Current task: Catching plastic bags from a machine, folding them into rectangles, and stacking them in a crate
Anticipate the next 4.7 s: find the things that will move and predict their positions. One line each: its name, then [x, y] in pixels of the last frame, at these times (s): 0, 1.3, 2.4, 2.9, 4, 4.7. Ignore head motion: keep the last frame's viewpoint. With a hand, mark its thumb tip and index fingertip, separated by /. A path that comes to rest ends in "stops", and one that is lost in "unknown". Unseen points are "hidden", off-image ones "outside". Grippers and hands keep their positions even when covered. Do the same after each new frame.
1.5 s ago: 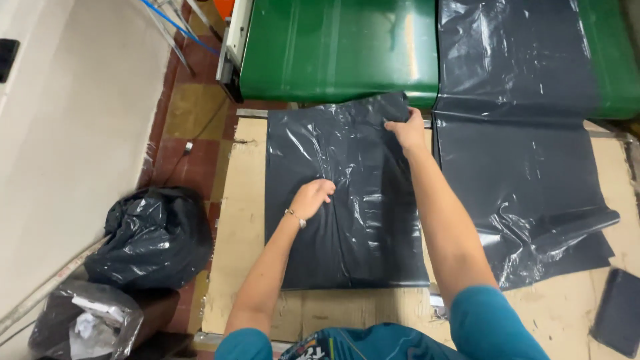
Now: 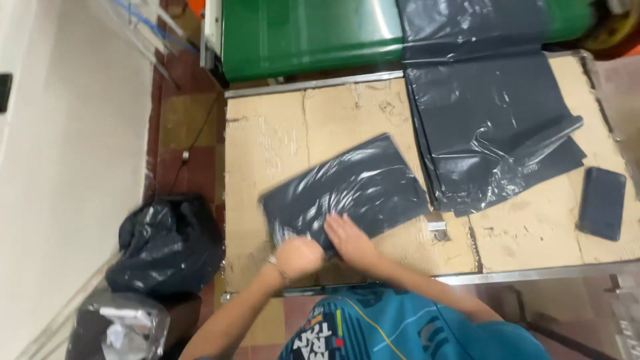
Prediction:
black plastic bag bundle: [345, 198] [310, 206] stops
black plastic bag bundle: [482, 85] [471, 72] [457, 134] [500, 224] [451, 157] [459, 161]
left hand: [321, 255]/[312, 253] [452, 156]/[431, 167] [401, 196]/[384, 174] [410, 294]/[416, 278] [416, 85]/[402, 74] [418, 112]/[438, 123]
right hand: [330, 255]/[323, 223] [565, 109]/[592, 103] [533, 193]/[538, 184] outside [519, 83]/[546, 79] [535, 96]/[542, 87]

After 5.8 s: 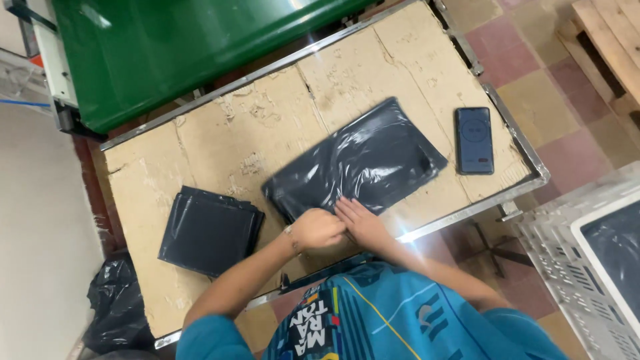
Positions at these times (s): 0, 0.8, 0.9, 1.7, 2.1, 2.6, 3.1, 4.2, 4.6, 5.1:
black plastic bag bundle: [211, 231] [211, 231] [211, 231] [211, 231] [216, 220] [219, 235] [342, 223] outside hidden hidden
black plastic bag bundle: [355, 170] [389, 167] [389, 164] [223, 214] [202, 229] [211, 240] [349, 227] outside hidden hidden
black plastic bag bundle: hidden hidden hidden hidden hidden hidden hidden outside outside [131, 80]
black plastic bag bundle: hidden hidden hidden hidden hidden hidden hidden hidden outside [284, 14]
left hand: [342, 236]/[335, 230] [344, 160]/[333, 162] [346, 159]/[334, 158] [177, 227]/[160, 224] [176, 215]/[158, 216] [192, 210]/[179, 201] [320, 200]/[270, 164] [294, 189]/[295, 191] [177, 122]/[192, 119] [157, 163]/[164, 160]
right hand: [344, 225]/[336, 210] [417, 202]/[412, 204] [417, 203]/[414, 204] [293, 200]/[298, 198] [234, 222]/[239, 206] [241, 222]/[248, 193] [376, 220]/[376, 209] [526, 222]/[522, 229] [325, 65]/[312, 79] [334, 109]/[336, 112]

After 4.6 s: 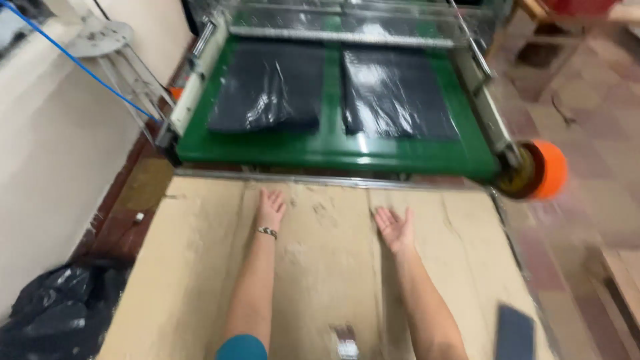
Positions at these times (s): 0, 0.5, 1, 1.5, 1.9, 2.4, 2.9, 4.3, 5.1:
black plastic bag bundle: [270, 85] [258, 143] [224, 329] [252, 242] [242, 247] [242, 271] [249, 277] [234, 332] [277, 343]
black plastic bag bundle: [395, 92] [400, 156] [402, 208] stops
left hand: [263, 187]/[272, 189] [234, 215]/[238, 214] outside [181, 274]/[162, 263] [168, 335]/[159, 346] [233, 316]/[223, 286] [245, 283]/[246, 268] outside [222, 305]/[230, 325]
right hand: [410, 204]/[389, 208] [407, 245]/[407, 248] outside [309, 253]/[323, 248] [318, 321]/[335, 306] [301, 248]/[317, 237] [303, 217]/[321, 208] outside outside

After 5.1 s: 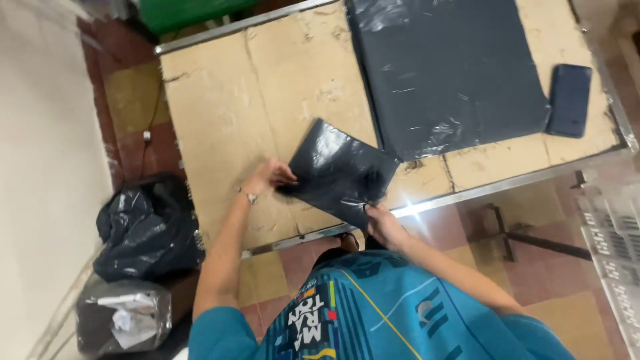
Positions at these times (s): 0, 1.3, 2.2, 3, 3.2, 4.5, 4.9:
black plastic bag bundle: [340, 173] [273, 175] stops
black plastic bag bundle: [450, 65] [447, 20] [485, 101] [410, 65] [418, 61] [441, 95] [459, 108]
left hand: [279, 158]/[292, 174] [381, 142]/[403, 118] [441, 194]/[452, 187] [350, 37]/[340, 33] [388, 38]/[380, 20] [401, 159]/[395, 159] [441, 81]/[408, 92]
right hand: [361, 206]/[361, 204] [515, 77]/[522, 62] outside outside outside [427, 148]/[421, 124] [491, 135]/[471, 142]

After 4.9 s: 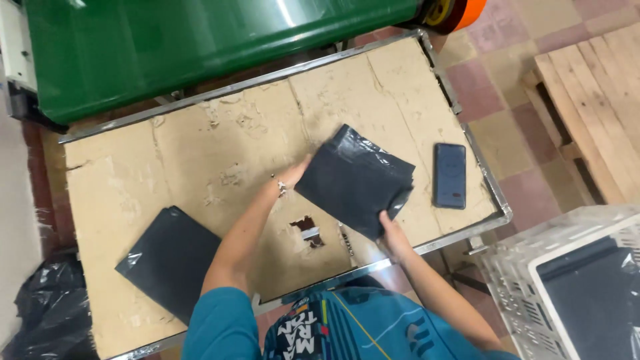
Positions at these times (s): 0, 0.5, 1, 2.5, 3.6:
black plastic bag bundle: [170, 262] [170, 262] [170, 262] [475, 174] hidden
black plastic bag bundle: [355, 180] [367, 177] [286, 214] [482, 163] hidden
left hand: [331, 160]/[312, 164] [334, 158]/[320, 150] [239, 212]/[219, 210] [217, 268]/[220, 263] [246, 237]/[236, 232]
right hand: [377, 208]/[367, 212] [396, 209]/[402, 209] [318, 210]/[348, 193] [482, 188]/[469, 171] [426, 175]/[462, 164]

